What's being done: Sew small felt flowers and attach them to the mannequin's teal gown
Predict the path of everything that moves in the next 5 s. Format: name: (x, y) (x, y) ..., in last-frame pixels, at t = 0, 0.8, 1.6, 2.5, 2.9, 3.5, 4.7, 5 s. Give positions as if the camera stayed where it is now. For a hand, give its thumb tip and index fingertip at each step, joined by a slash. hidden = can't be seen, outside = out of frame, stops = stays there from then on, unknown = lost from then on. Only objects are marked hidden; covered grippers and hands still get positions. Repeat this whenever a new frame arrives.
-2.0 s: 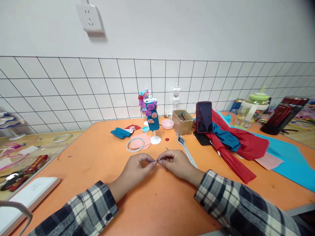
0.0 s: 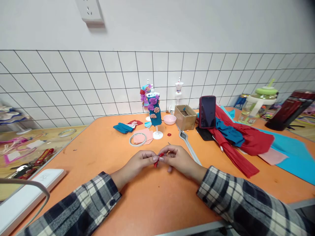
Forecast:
small red felt piece: (158, 159) (161, 156) (158, 153) (151, 147) (151, 146) (149, 144) (154, 149) (153, 149)
small metal scissors: (170, 144) (170, 144) hidden (170, 148) (171, 150) (164, 148) (159, 159) (160, 159)
left hand: (158, 157)/(157, 164) (159, 157)/(158, 161) (156, 153)/(156, 157) (150, 149)/(150, 152) (149, 148)/(150, 151) (147, 144)/(149, 147) (153, 150)/(152, 154) (154, 152)/(152, 155)
right hand: (158, 159)/(158, 157) (159, 159)/(157, 151) (168, 147)/(166, 145) (180, 156)/(176, 158) (177, 154)/(177, 156) (164, 157)/(165, 151) (154, 166)/(160, 165) (154, 167)/(161, 166)

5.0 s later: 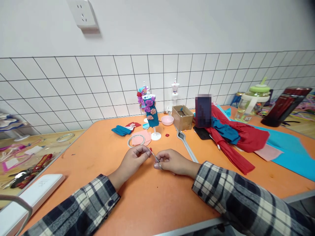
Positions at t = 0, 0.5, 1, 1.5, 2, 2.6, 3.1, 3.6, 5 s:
small red felt piece: (150, 150) (152, 153) (151, 154) (156, 157) (154, 157) (155, 156) (154, 156) (156, 159) (155, 154)
small metal scissors: (157, 160) (163, 149) (166, 152) hidden hidden hidden hidden hidden (161, 146)
tiny red felt scrap: hidden (159, 142) (163, 150) stops
left hand: (151, 153)/(149, 156) (151, 150)/(154, 152) (152, 151)/(152, 156) (156, 157)/(155, 162) (154, 153)/(156, 159) (153, 154)/(155, 161) (155, 156)/(155, 161) (157, 158)/(157, 161) (153, 155)/(153, 159)
right hand: (152, 168)/(159, 167) (162, 157)/(165, 152) (165, 153)/(164, 145) (159, 156)/(158, 157) (159, 157)/(158, 156) (161, 155)/(158, 156) (159, 156)/(155, 151) (159, 158)/(157, 158) (160, 156)/(159, 156)

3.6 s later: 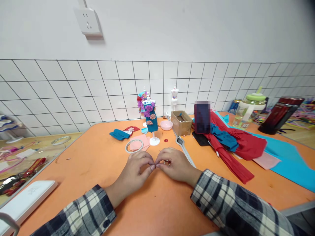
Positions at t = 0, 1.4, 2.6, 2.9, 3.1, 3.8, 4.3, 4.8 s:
small red felt piece: (155, 165) (154, 161) (150, 156) (157, 165) (155, 163) (160, 173) (160, 169) (156, 161)
left hand: (155, 165)/(155, 168) (152, 161)/(152, 166) (149, 157)/(150, 159) (155, 165)/(154, 170) (154, 163)/(154, 169) (154, 175)/(160, 176) (153, 171)/(158, 171) (153, 163)/(155, 166)
right hand: (158, 164)/(156, 165) (159, 163)/(158, 162) (164, 150)/(164, 152) (160, 159)/(159, 160) (159, 159)/(159, 160) (157, 166)/(157, 169) (159, 160)/(159, 162) (153, 166)/(164, 137)

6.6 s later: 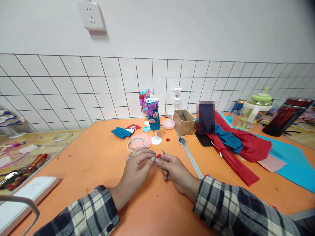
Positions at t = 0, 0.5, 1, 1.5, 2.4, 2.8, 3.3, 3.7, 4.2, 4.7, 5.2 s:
small red felt piece: (158, 156) (158, 159) (159, 164) (163, 178) (158, 158) (157, 155) (159, 160) (158, 160) (159, 159) (157, 160) hidden
left hand: (154, 158)/(157, 159) (155, 160)/(158, 163) (152, 165)/(156, 169) (160, 177)/(161, 182) (155, 158)/(156, 164) (155, 157)/(156, 164) (156, 162)/(156, 172) (152, 158)/(155, 158) (157, 163)/(157, 167) (155, 162)/(153, 167) (157, 167)/(157, 170)
right hand: (155, 159)/(157, 164) (155, 162)/(159, 166) (159, 165)/(158, 165) (164, 156)/(160, 152) (158, 164)/(156, 166) (157, 159)/(158, 160) (157, 163)/(156, 157) (159, 161)/(160, 160) (158, 162)/(157, 160) (164, 160)/(157, 149) (160, 167)/(156, 167)

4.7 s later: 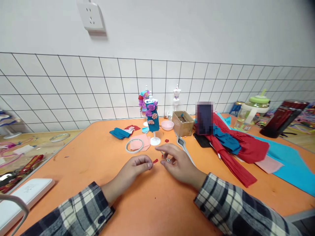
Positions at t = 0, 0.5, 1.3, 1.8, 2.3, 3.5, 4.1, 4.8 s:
small red felt piece: (155, 161) hidden hidden (158, 163) (158, 149) (149, 152) (148, 151) (149, 153)
small metal scissors: (167, 159) (167, 159) (167, 159) (167, 159) hidden (166, 158) (167, 156) (158, 165)
left hand: (153, 164)/(152, 168) (155, 168)/(155, 171) (157, 169)/(156, 173) (156, 164)/(154, 169) (154, 157)/(158, 153) (149, 155)/(150, 156) (148, 154)/(148, 155) (150, 155)/(149, 157)
right hand: (163, 161)/(156, 150) (158, 169)/(155, 168) (157, 167)/(157, 168) (160, 158)/(158, 159) (161, 150)/(161, 152) (168, 154)/(169, 155) (178, 158)/(174, 158) (156, 176)/(162, 172)

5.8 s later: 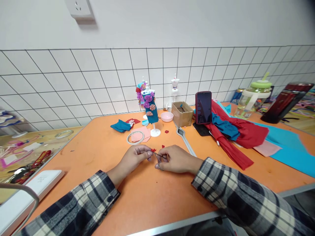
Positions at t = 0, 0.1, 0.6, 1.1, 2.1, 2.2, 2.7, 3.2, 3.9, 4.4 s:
small metal scissors: (158, 158) (159, 158) (159, 157) (160, 159) (161, 158) (161, 158) (161, 159) (165, 149) (169, 148) (169, 148)
left hand: (153, 152)/(152, 154) (154, 153)/(153, 155) (154, 155)/(153, 157) (154, 156)/(152, 158) (154, 155)/(152, 159) (154, 155)/(152, 159) (155, 156)/(153, 159) (154, 149)/(155, 150) (156, 153)/(157, 148) (157, 154)/(158, 151)
right hand: (157, 166)/(161, 164) (157, 166)/(162, 165) (162, 165)/(162, 166) (159, 170)/(163, 167) (161, 167)/(167, 167) (162, 167)/(166, 167) (161, 169)/(165, 169) (168, 156)/(168, 149) (158, 151)/(158, 151) (163, 152)/(160, 153)

